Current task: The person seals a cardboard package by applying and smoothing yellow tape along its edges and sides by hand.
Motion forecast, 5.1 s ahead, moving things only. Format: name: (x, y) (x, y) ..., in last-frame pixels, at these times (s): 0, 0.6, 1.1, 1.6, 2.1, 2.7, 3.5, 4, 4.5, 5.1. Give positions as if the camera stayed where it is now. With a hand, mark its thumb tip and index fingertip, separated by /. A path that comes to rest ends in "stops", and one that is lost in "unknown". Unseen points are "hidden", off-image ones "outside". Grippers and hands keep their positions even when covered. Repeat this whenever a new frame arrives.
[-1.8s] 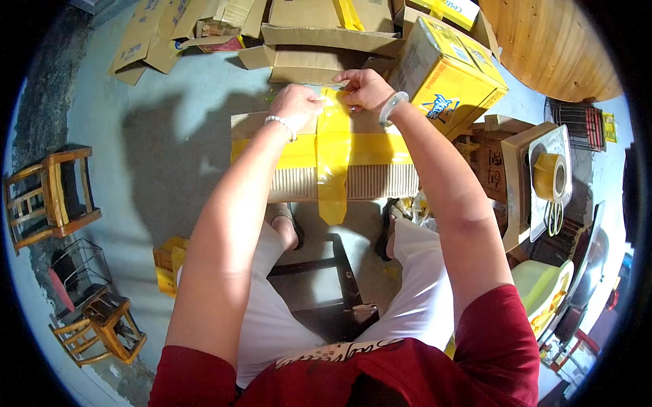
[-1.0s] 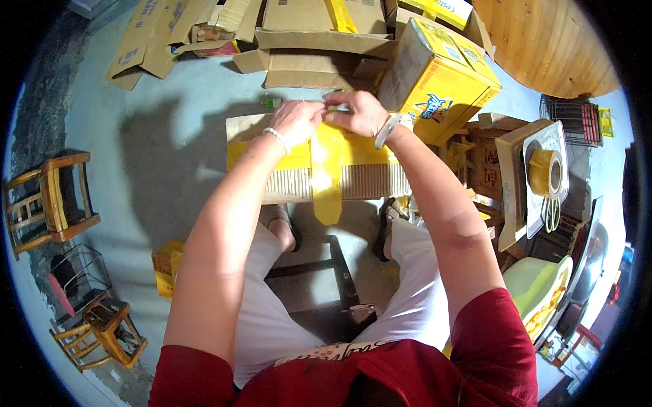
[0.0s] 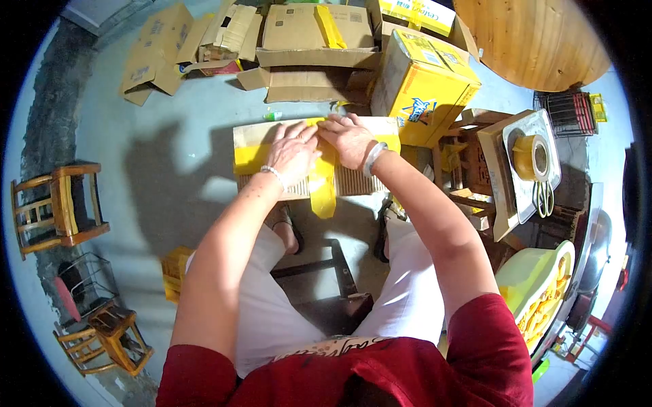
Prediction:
left hand: (317, 152)/(313, 139) (302, 127)/(297, 130) (306, 120)/(302, 120) (305, 122)/(303, 120) (318, 201)/(308, 212) (321, 201)/(320, 199) (321, 207)/(319, 205) (321, 206)/(317, 204) (320, 198)/(317, 195) (312, 192)/(313, 192)
right hand: (330, 150)/(321, 128) (338, 125)/(343, 132) (331, 120)/(333, 110) (338, 118)/(333, 117) (335, 186)/(349, 198) (332, 202)/(332, 204) (332, 208)/(335, 208) (333, 206)/(335, 204) (331, 198)/(336, 201) (328, 202)/(322, 193)

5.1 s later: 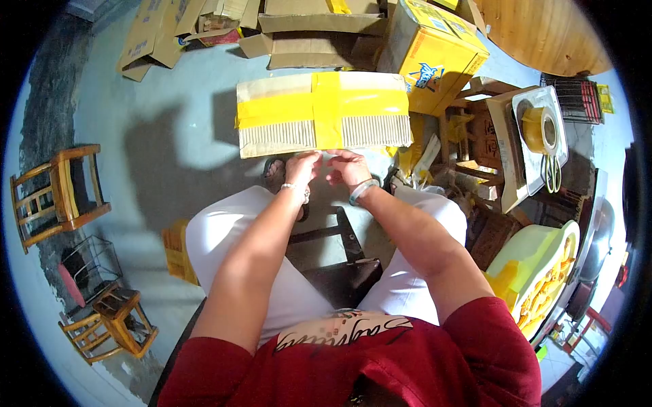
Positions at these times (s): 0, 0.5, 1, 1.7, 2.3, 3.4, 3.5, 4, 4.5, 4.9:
left hand: (318, 153)/(319, 153) (317, 143)/(312, 140) (324, 137)/(322, 116) (317, 109)/(309, 87) (338, 107)/(335, 85) (276, 137)/(264, 116) (270, 129)/(257, 110) (242, 115)/(246, 117) (239, 113)/(236, 109) (331, 155)/(330, 160)
right hand: (335, 162)/(329, 154) (348, 152)/(340, 134) (357, 143)/(347, 119) (350, 131)/(347, 114) (350, 130)/(348, 109) (379, 146)/(387, 124) (385, 143)/(391, 126) (398, 119)/(407, 103) (399, 113)/(407, 99) (353, 138)/(351, 131)

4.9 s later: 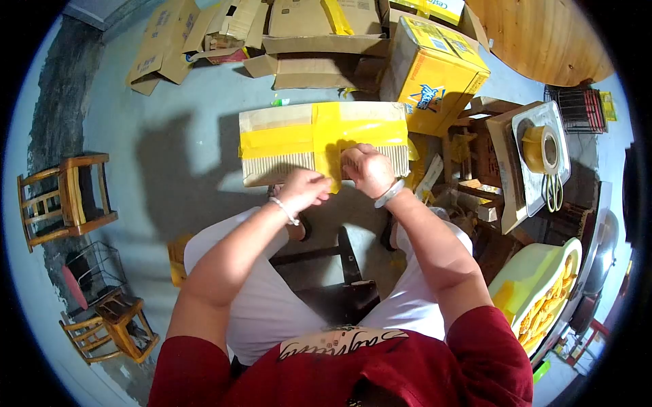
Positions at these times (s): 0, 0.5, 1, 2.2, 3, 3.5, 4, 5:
cardboard box with crossed yellow tape: (324, 141) (327, 136) (323, 141) (313, 144) (310, 142) (315, 140) (321, 141) (335, 142)
left hand: (329, 181)/(329, 186) (324, 168)/(325, 170) (324, 177)/(323, 174) (270, 148)/(272, 146) (242, 150)/(245, 150) (244, 151)/(240, 143) (332, 114)/(330, 102) (330, 115)/(323, 107)
right hand: (350, 165)/(349, 158) (356, 168)/(352, 159) (349, 184)/(340, 172) (333, 178)/(323, 167) (328, 177)/(319, 164) (328, 177)/(321, 167) (334, 180)/(325, 166) (341, 191)/(333, 173)

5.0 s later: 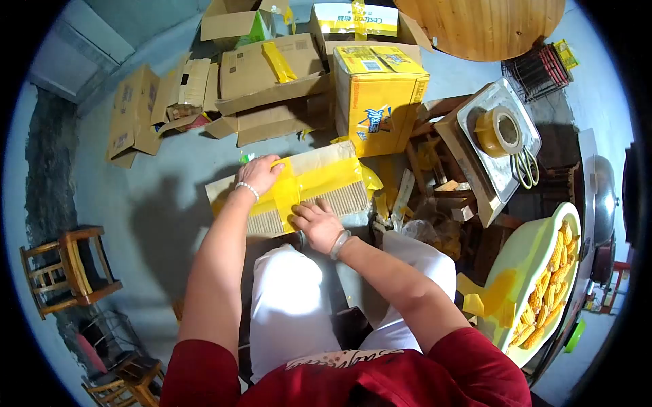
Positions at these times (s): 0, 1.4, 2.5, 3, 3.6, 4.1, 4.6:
cardboard box with crossed yellow tape: (289, 190) (283, 187) (291, 184) (284, 189) (248, 201) (171, 278) (188, 284)
left hand: (281, 166)/(275, 159) (279, 154)/(272, 162) (247, 156)/(237, 144) (211, 193)/(207, 196) (185, 221)/(193, 220) (119, 295)/(128, 293) (142, 283)/(135, 279)
right hand: (306, 232)/(295, 218) (298, 220)/(289, 209) (355, 146)/(369, 132) (357, 158)/(360, 154) (307, 162)/(312, 167) (183, 267)/(193, 257) (190, 260)/(190, 237)

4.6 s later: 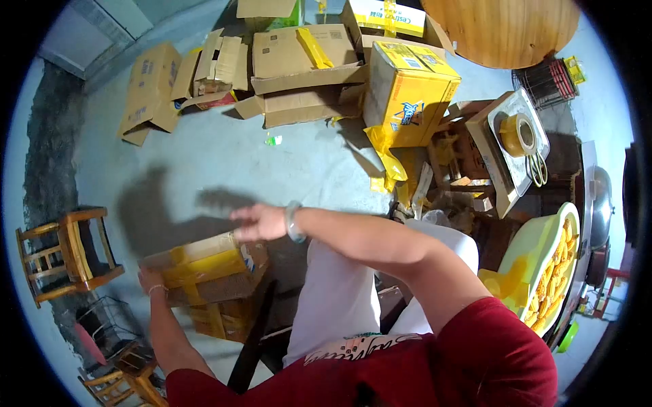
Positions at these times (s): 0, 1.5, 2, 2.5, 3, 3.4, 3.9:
cardboard box with crossed yellow tape: (204, 269) (198, 289) (205, 283) (207, 262) (214, 250) stops
small yellow-brown taped parcel: (221, 315) (221, 315) (221, 315) (221, 315) (210, 313) stops
left hand: (154, 268)/(145, 263) (204, 253)/(202, 241) (145, 295)/(154, 299) (152, 249)/(144, 239) (187, 293)/(184, 291) (227, 297)/(222, 287) (223, 301)/(231, 309)
right hand: (238, 238)/(233, 213) (368, 229)/(368, 221) (375, 229)/(376, 222) (371, 232)/(371, 224) (379, 228)/(380, 222) (370, 234)/(372, 228) (372, 234)/(371, 229)

